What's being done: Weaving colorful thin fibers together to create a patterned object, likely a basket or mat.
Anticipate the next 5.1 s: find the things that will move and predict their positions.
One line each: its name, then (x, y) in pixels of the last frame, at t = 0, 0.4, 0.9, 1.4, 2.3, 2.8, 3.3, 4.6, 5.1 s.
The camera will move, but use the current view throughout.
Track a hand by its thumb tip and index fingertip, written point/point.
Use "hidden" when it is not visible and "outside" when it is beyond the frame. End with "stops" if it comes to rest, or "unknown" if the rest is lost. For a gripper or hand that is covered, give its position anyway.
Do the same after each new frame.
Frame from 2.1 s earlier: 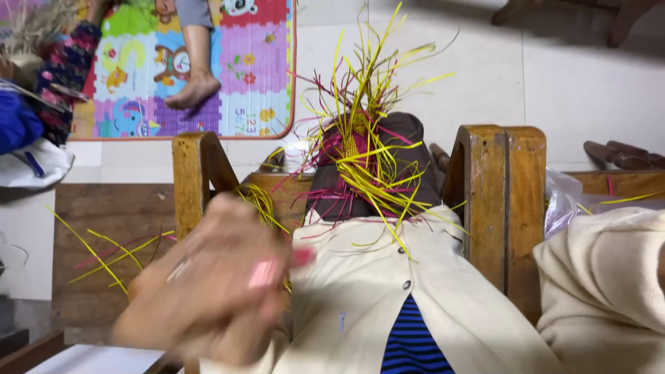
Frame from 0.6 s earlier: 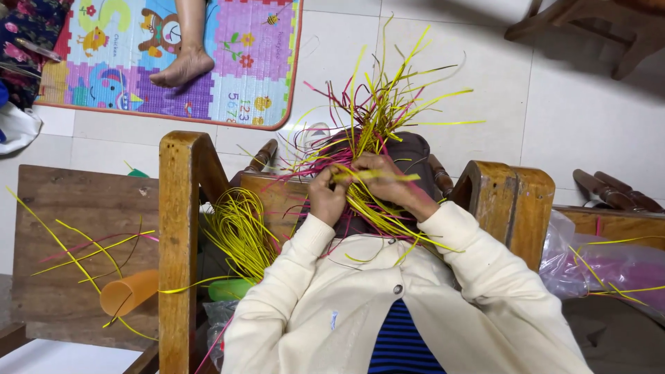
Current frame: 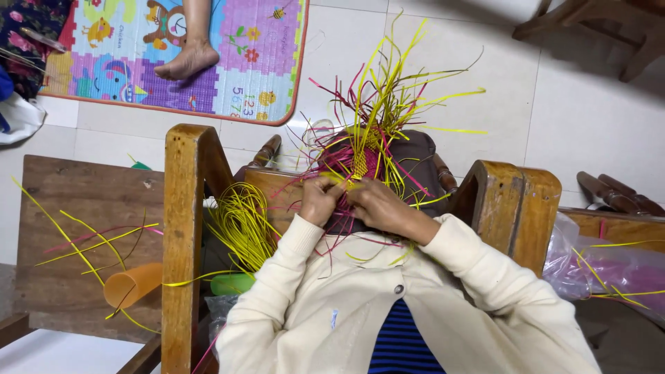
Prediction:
right hand: (349, 212)/(349, 212) (343, 183)/(336, 178) (351, 165)/(349, 168) (352, 197)/(348, 195) (353, 185)/(343, 183) (347, 177)/(347, 180) (351, 200)/(356, 200) (338, 154)/(337, 162) (349, 179)/(348, 178)

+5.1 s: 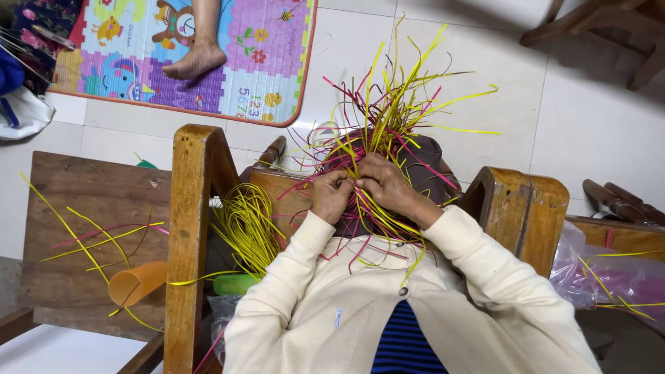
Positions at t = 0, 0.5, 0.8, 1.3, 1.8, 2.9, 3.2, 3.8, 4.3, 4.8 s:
left hand: (352, 181)/(356, 180) (357, 180)/(358, 181) (355, 180)/(360, 180) (352, 178)/(356, 181) (355, 177)/(360, 175) (360, 170)/(363, 167) (359, 174)/(363, 169) (359, 174)/(360, 170) (363, 176)/(356, 170) (359, 175)/(353, 159)
right hand: (356, 181)/(355, 181) (349, 157)/(346, 158) (360, 170)/(358, 169) (372, 179)/(368, 184) (365, 157)/(361, 152) (364, 145)/(360, 148) (364, 169)/(361, 160) (377, 188)/(367, 185) (366, 173)/(359, 170) (354, 179)/(350, 179)

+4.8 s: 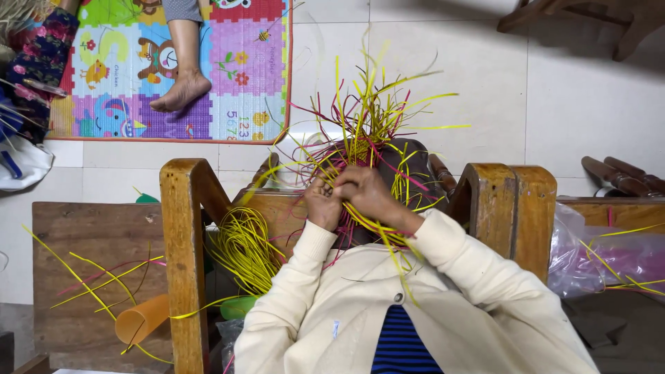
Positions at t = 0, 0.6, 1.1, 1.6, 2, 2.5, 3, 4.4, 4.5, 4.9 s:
left hand: (343, 185)/(335, 170) (336, 191)/(335, 192) (331, 189)/(336, 191) (340, 190)/(345, 189) (340, 186)/(344, 185) (342, 184)/(345, 184) (343, 181)/(346, 177) stops
right hand: (336, 191)/(332, 191) (349, 226)/(347, 216) (330, 182)/(324, 181) (350, 199)/(354, 203) (333, 145)/(327, 154) (347, 183)/(344, 185) (345, 175)/(341, 173) (361, 188)/(361, 194) (358, 183)/(356, 190) (357, 189)/(357, 193)

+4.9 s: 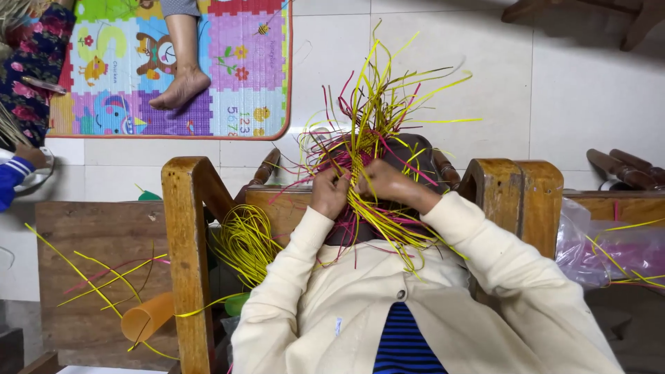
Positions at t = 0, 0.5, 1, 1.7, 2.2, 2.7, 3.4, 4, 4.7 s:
left hand: (347, 176)/(351, 176) (349, 176)/(353, 170) (349, 171)/(350, 170) (349, 173)/(349, 166) (340, 181)/(335, 181) (331, 181)/(335, 182) (338, 181)/(344, 181) (340, 180)/(347, 181) (341, 170)/(345, 169)
right hand: (361, 187)/(361, 191) (352, 164)/(352, 163) (358, 191)/(364, 186) (350, 171)/(348, 167) (333, 221)/(329, 213) (333, 177)/(331, 174) (350, 193)/(355, 194) (348, 169)/(345, 169) (344, 160)/(339, 158)

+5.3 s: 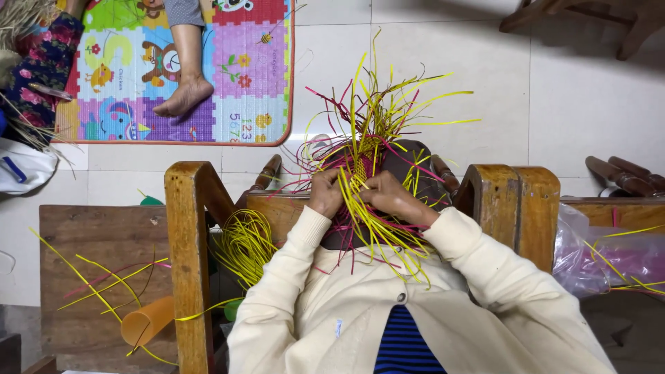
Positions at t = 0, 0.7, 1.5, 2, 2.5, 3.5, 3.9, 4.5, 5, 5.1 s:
left hand: (349, 176)/(354, 179) (350, 175)/(351, 172) (350, 176)/(354, 171) (353, 175)/(348, 169) (351, 167)/(351, 166) (330, 184)/(337, 181) (336, 176)/(341, 177) (344, 176)/(343, 172) (340, 177)/(346, 179) (343, 178)/(347, 177)
right hand: (361, 190)/(364, 197) (353, 173)/(349, 169) (355, 171)/(353, 168) (362, 170)/(351, 166) (322, 212)/(327, 207) (336, 178)/(341, 173) (342, 174)/(346, 176) (345, 160)/(342, 159) (350, 176)/(346, 176) (349, 172)/(347, 171)

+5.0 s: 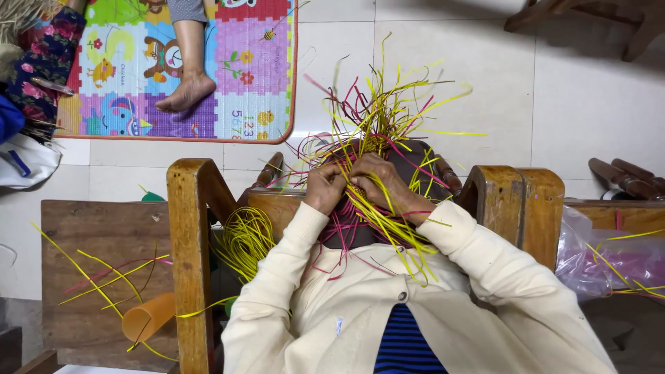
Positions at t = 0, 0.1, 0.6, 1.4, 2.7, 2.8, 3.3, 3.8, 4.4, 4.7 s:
left hand: (342, 176)/(348, 178) (345, 177)/(349, 176) (351, 179)/(351, 181) (352, 175)/(353, 171) (351, 170)/(354, 171) (354, 171)/(352, 175) (311, 145)/(312, 149) (331, 187)/(336, 184) (332, 184)/(337, 182) (336, 180)/(343, 181)
right hand: (352, 176)/(348, 175) (351, 171)/(350, 170) (353, 168)/(348, 164) (354, 161)/(355, 161) (358, 179)/(353, 179) (352, 188)/(347, 192) (361, 208)/(347, 215) (340, 179)/(329, 178) (353, 189)/(356, 184) (362, 199)/(365, 205)

